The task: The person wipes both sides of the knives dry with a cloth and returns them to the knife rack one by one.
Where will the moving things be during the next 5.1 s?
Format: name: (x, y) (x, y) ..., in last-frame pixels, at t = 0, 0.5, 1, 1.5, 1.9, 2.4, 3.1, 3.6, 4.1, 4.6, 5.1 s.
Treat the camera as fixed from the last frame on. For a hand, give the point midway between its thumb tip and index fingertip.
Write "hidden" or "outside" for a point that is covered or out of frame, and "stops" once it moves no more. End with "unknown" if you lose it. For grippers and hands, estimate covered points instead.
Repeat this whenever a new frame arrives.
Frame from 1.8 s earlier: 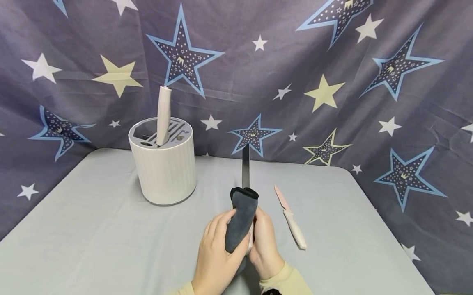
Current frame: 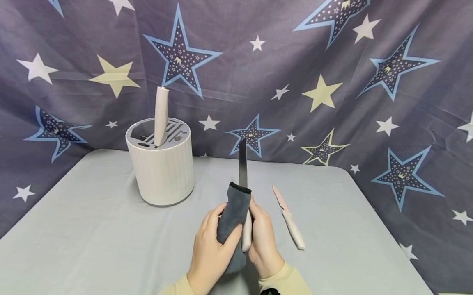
dark gray cloth: (233, 225) (229, 219) (232, 219) (230, 215) (224, 213) (222, 213) (221, 213) (222, 213) (224, 216) (228, 219) (229, 220)
broad-bladed knife with white handle: (245, 193) (241, 194) (248, 193) (259, 187) (260, 188) (260, 191) (252, 193) (249, 195) (240, 198) stops
left hand: (229, 212) (225, 207) (227, 208) (224, 203) (217, 201) (215, 201) (214, 201) (214, 202) (218, 204) (224, 209) (226, 210)
right hand: (238, 192) (233, 197) (237, 199) (250, 191) (256, 189) (248, 200) (244, 198) (239, 197) (232, 205) (230, 201) (232, 200)

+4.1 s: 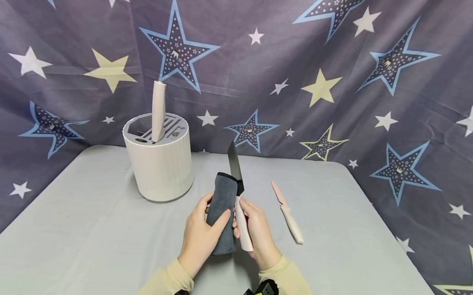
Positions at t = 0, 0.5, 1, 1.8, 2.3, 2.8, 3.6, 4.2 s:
dark gray cloth: (222, 211) (226, 215) (228, 215) (236, 220) (244, 226) (249, 231) (249, 231) (240, 226)
broad-bladed knife with white handle: (239, 193) (239, 194) (241, 194) (249, 191) (255, 187) (261, 187) (257, 187) (254, 188)
left hand: (217, 200) (222, 204) (224, 206) (233, 211) (242, 218) (248, 224) (247, 223) (237, 213)
right hand: (230, 200) (229, 196) (231, 196) (236, 196) (247, 197) (259, 188) unknown

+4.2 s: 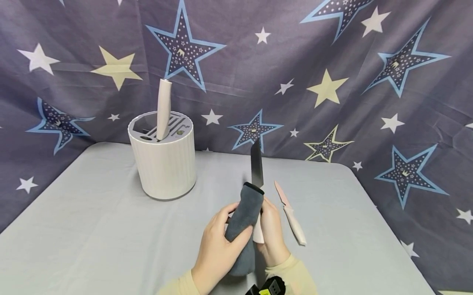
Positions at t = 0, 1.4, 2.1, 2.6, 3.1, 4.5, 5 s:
dark gray cloth: (243, 225) (228, 211) (225, 207) stops
broad-bladed knife with white handle: (258, 188) (242, 193) (253, 188) (252, 172) (257, 160) (218, 131) (210, 123)
left hand: (240, 213) (222, 198) (218, 195) (217, 194) (213, 192) (216, 194) (217, 194)
right hand: (249, 195) (233, 197) (248, 191) (248, 180) (254, 173) (226, 135) (222, 124)

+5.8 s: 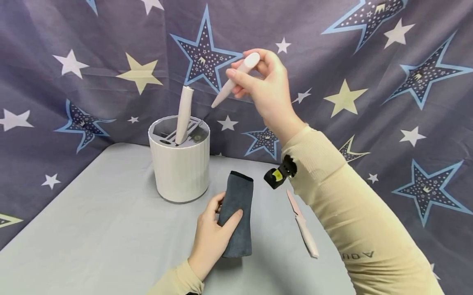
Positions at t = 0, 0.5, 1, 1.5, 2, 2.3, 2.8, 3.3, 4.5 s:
dark gray cloth: (237, 213) (237, 214) (235, 213) (236, 213) (236, 213) (236, 213) (235, 214) (230, 214) (226, 217)
broad-bladed knife with white handle: (213, 106) (196, 122) (191, 132) stops
left hand: (231, 200) (230, 201) (228, 200) (229, 201) (229, 200) (230, 200) (230, 201) (225, 201) (221, 205)
right hand: (228, 67) (199, 85) (191, 99) (202, 102) (219, 108) (240, 124) (269, 152) (286, 175) (295, 227)

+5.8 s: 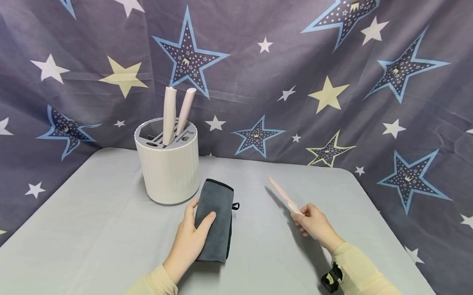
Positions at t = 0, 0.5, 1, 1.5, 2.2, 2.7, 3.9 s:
dark gray cloth: (214, 220) (220, 223) (225, 221) (237, 219) (242, 214) (238, 215) (226, 209)
small pale paring knife: (293, 207) (287, 202) (278, 204) (266, 203) (253, 209) stops
left hand: (203, 204) (211, 207) (220, 205) (232, 203) (236, 198) (234, 207) (220, 203)
right hand: (289, 215) (283, 211) (276, 213) (265, 214) (254, 218) (255, 219) (260, 222)

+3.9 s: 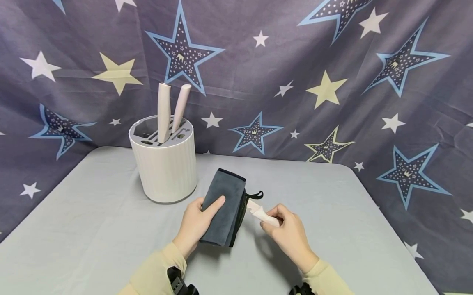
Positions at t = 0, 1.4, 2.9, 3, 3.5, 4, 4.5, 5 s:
dark gray cloth: (223, 207) (230, 214) (207, 206) (205, 205) (206, 208) (216, 213) (222, 217) (228, 225)
small pale paring knife: (252, 206) (254, 212) (260, 216) (262, 216) (262, 211) (257, 211) stops
left hand: (217, 201) (224, 207) (200, 198) (198, 196) (200, 198) (209, 203) (217, 208) (224, 213)

